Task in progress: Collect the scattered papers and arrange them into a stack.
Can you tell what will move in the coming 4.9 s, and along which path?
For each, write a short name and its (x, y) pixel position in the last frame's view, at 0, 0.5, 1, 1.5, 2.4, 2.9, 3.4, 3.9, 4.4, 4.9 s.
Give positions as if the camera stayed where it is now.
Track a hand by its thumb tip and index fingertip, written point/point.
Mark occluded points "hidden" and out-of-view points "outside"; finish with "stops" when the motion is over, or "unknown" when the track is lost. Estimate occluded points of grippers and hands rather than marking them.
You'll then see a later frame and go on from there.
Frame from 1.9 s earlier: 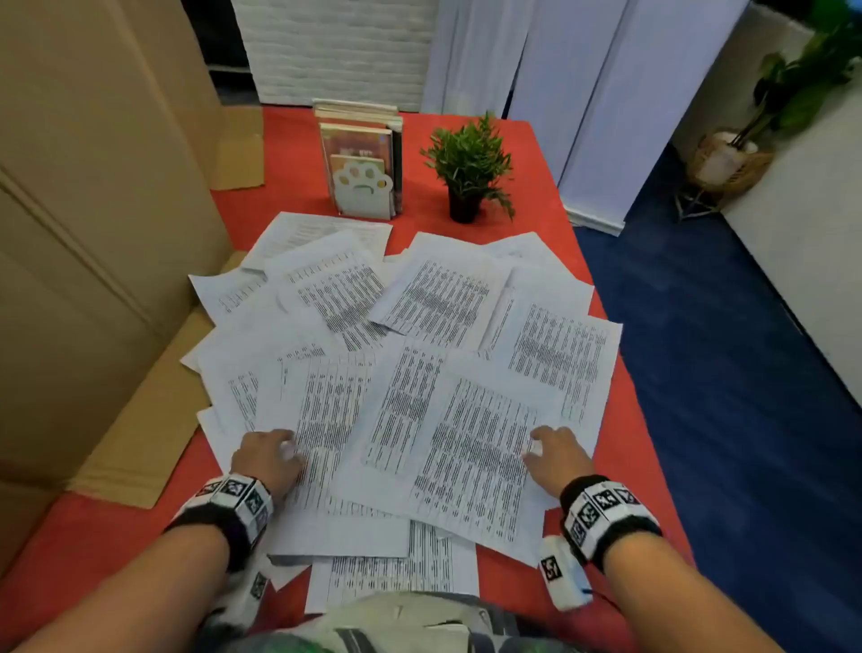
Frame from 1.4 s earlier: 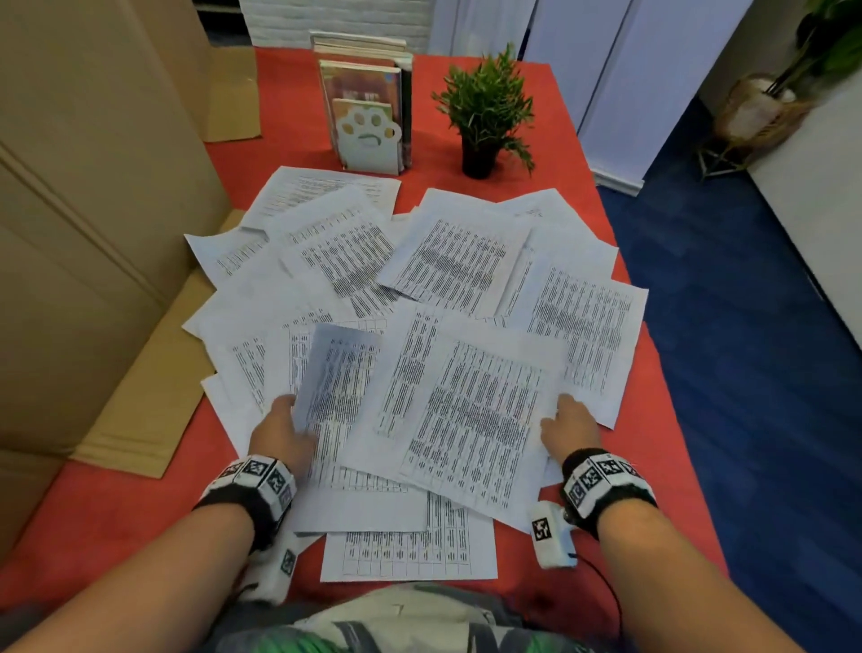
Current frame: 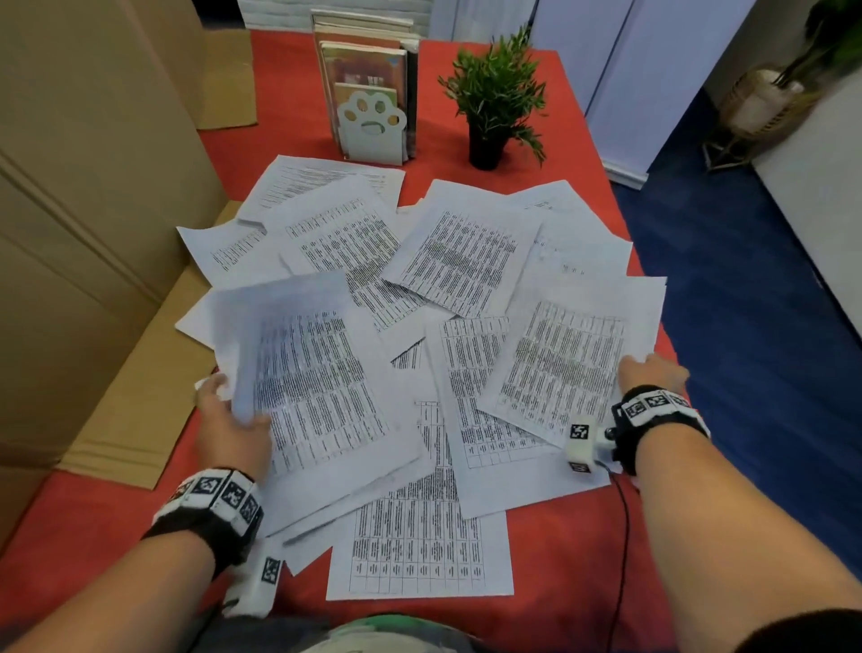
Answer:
first stack of printed papers: (545, 370) (480, 406) (459, 431) (427, 453) (393, 451) (457, 435) (473, 380) (497, 375) (495, 415) (481, 425)
left hand: (262, 417)/(229, 382) (310, 444)/(304, 448) (339, 445)/(324, 428) (344, 423)/(325, 410) (305, 372)/(328, 380) (264, 444)/(235, 416) (287, 375)/(288, 382) (311, 387)/(291, 371) (259, 428)/(257, 412) (251, 441)/(248, 427)
right hand: (634, 361)/(646, 365) (604, 401)/(640, 370) (590, 412)/(588, 406) (534, 424)/(538, 442) (456, 414)/(463, 383) (525, 422)/(514, 416) (533, 388)/(533, 378) (567, 388)/(563, 390) (564, 415)/(562, 391) (553, 396)/(546, 389)

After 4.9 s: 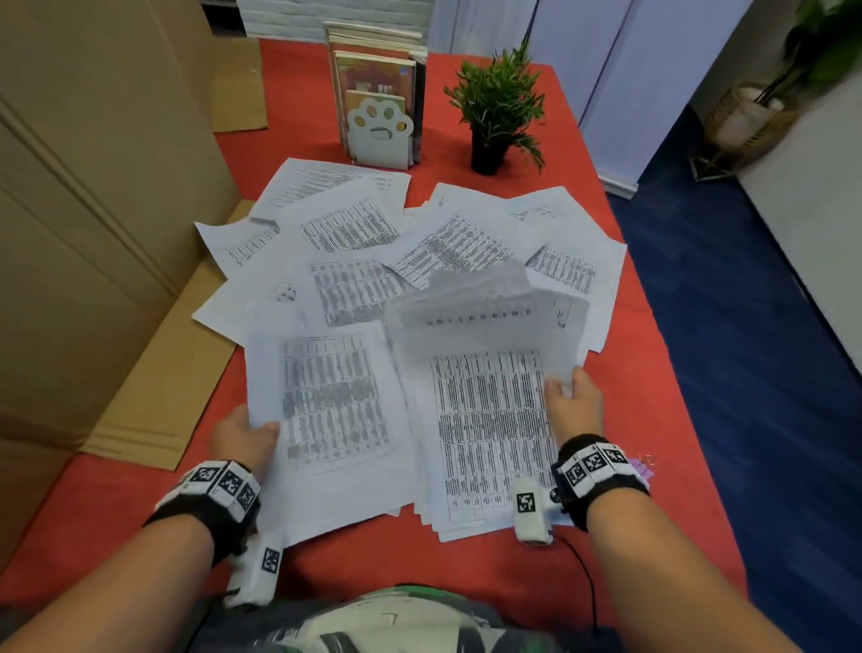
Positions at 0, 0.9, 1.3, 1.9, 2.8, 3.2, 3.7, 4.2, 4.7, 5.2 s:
first stack of printed papers: (488, 411) (367, 443) (350, 454) (338, 448) (351, 445) (365, 453) (374, 455) (370, 346) (410, 329) (414, 325)
left hand: (270, 425)/(266, 412) (316, 447)/(288, 421) (285, 457)/(286, 431) (267, 446)/(272, 421) (285, 414)/(285, 411) (288, 414)/(279, 408) (319, 413)/(302, 410) (305, 342)/(302, 322) (362, 325)/(324, 288) (316, 232)/(309, 242)
right hand: (555, 382)/(549, 376) (442, 390)/(436, 378) (476, 381)/(465, 360) (465, 382)/(462, 380) (464, 465)/(463, 460) (480, 437)/(471, 441) (444, 419)/(436, 425) (445, 352)/(468, 307) (467, 344)/(484, 290) (468, 346)/(470, 293)

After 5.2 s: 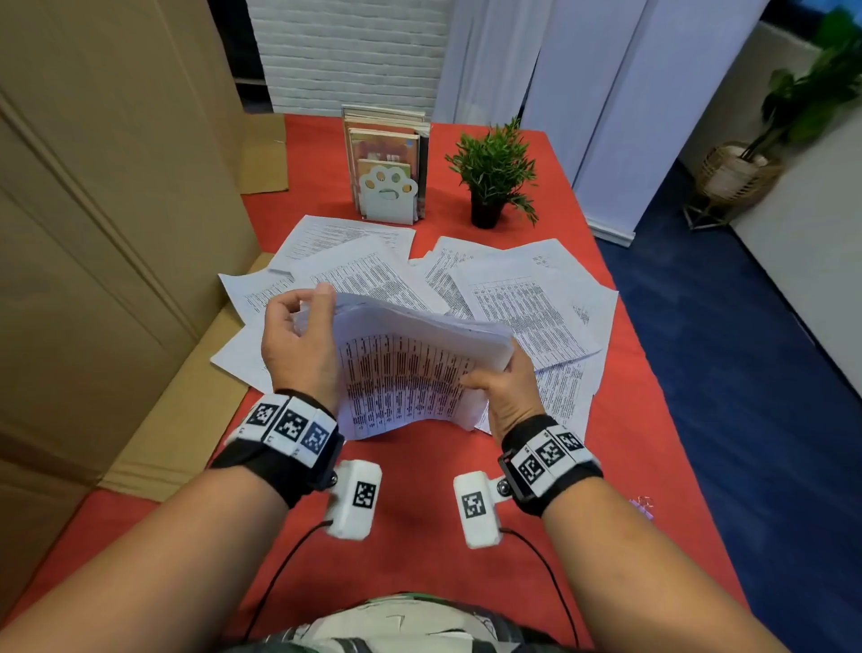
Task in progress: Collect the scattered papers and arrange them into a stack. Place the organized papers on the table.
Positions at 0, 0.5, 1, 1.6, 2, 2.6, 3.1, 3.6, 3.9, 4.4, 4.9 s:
first stack of printed papers: (411, 366) (403, 369) (400, 371) (363, 350) (320, 376) (319, 379) (406, 374) (564, 358) (573, 366) (583, 366) (583, 366)
second stack of printed papers: (444, 280) (444, 280) (444, 280) (444, 280) (464, 300) (414, 318) (382, 334) (382, 334) (382, 334) (381, 355) (384, 396)
left hand: (327, 285)/(320, 294) (352, 375)/(327, 325) (369, 380)/(354, 359) (323, 367)/(317, 365) (291, 392)/(282, 396) (289, 407)/(291, 398) (364, 381)/(357, 368) (349, 393)/(341, 369) (368, 407)/(350, 374) (365, 457)/(361, 415) (287, 453)/(228, 428)
right hand: (461, 386)/(462, 337) (449, 378)/(456, 346) (439, 378)/(443, 366) (503, 345)/(501, 334) (573, 357)/(588, 330) (466, 374)/(450, 345) (462, 370)/(458, 358) (632, 366)/(623, 359) (588, 354)/(589, 329) (466, 361)/(473, 347) (499, 425)/(500, 422)

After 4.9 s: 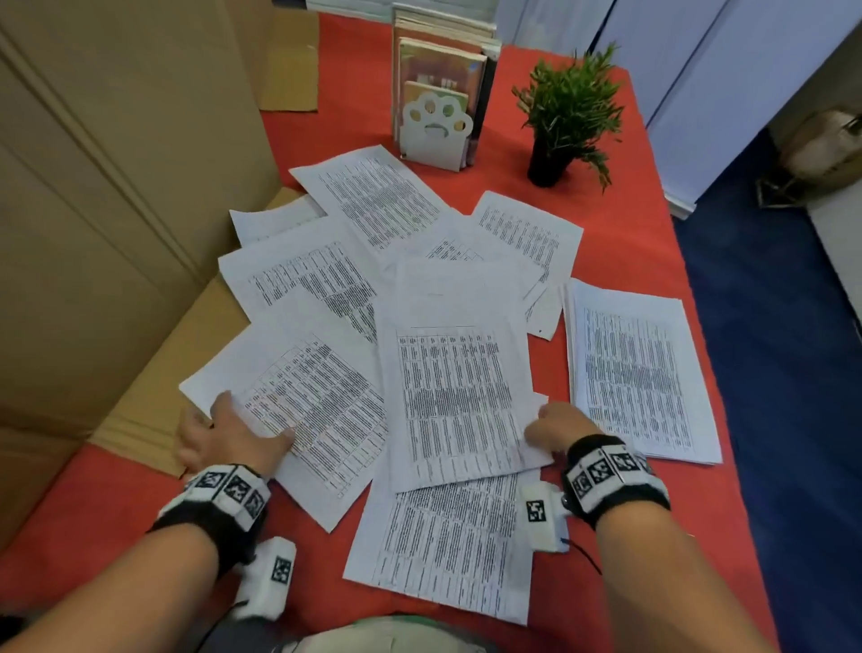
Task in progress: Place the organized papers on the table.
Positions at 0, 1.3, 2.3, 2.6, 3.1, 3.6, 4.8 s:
second stack of printed papers: (411, 384) (451, 340) (397, 366) (379, 329) (378, 309) (391, 379) (438, 469)
left hand: (296, 433)/(231, 397) (284, 340)/(248, 323) (346, 346)/(329, 344) (334, 327)/(313, 316) (315, 309)/(299, 308) (316, 380)/(303, 374) (385, 443)/(375, 417)
right hand: (537, 432)/(536, 425) (562, 359)/(556, 363) (474, 384)/(470, 348) (513, 334)/(511, 312) (517, 318)/(517, 287) (520, 391)/(504, 339) (522, 452)/(519, 427)

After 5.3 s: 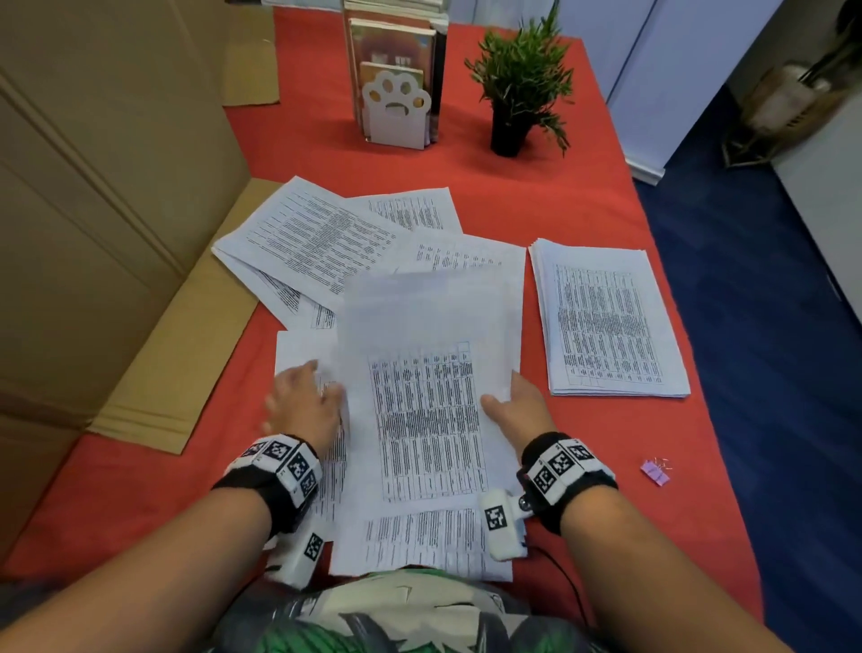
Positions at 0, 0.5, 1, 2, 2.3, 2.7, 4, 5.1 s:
second stack of printed papers: (428, 417) (396, 427) (428, 413) (411, 400) (411, 385) (403, 372) (404, 407) (398, 403)
left hand: (334, 386)/(317, 370) (287, 390)/(291, 391) (338, 376)/(339, 375) (308, 311)/(300, 298) (314, 284)/(304, 298) (276, 305)/(266, 298) (193, 226)/(163, 134) (318, 411)/(310, 403)
right hand: (484, 398)/(480, 376) (446, 407)/(450, 381) (485, 385)/(496, 376) (475, 356)/(478, 339) (500, 334)/(498, 309) (481, 290)/(480, 299) (525, 202)/(523, 206) (481, 393)/(486, 355)

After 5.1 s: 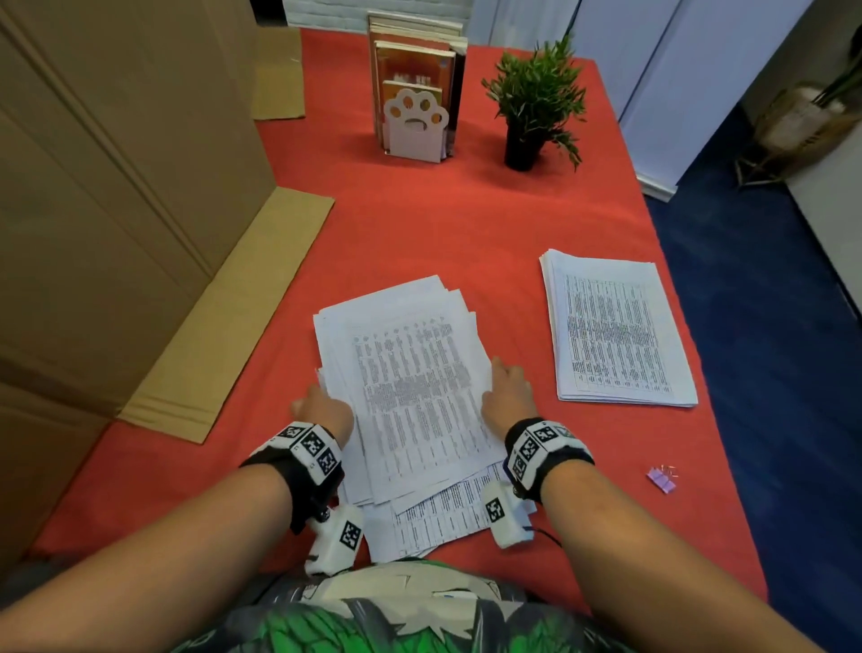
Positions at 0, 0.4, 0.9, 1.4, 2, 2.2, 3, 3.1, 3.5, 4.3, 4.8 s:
second stack of printed papers: (411, 401) (415, 401) (433, 254) (439, 302) (433, 320) (430, 319) (431, 323) (431, 320) (437, 300) (493, 388) (485, 390)
left hand: (334, 407)/(326, 400) (368, 368)/(346, 375) (380, 292)/(351, 247) (402, 303)/(361, 255) (349, 229)/(325, 206) (392, 321)/(352, 266) (385, 349)/(383, 336) (383, 348)/(384, 340) (400, 320)/(394, 318) (450, 415)/(431, 397) (430, 406)/(412, 393)
right hand: (491, 395)/(497, 359) (480, 402)/(478, 375) (500, 319)/(506, 274) (489, 352)/(497, 310) (493, 355)/(498, 300) (487, 354)/(491, 306) (471, 347)/(475, 332) (471, 345)/(473, 331) (500, 344)/(496, 324) (681, 382)/(705, 372) (682, 353)/(678, 353)

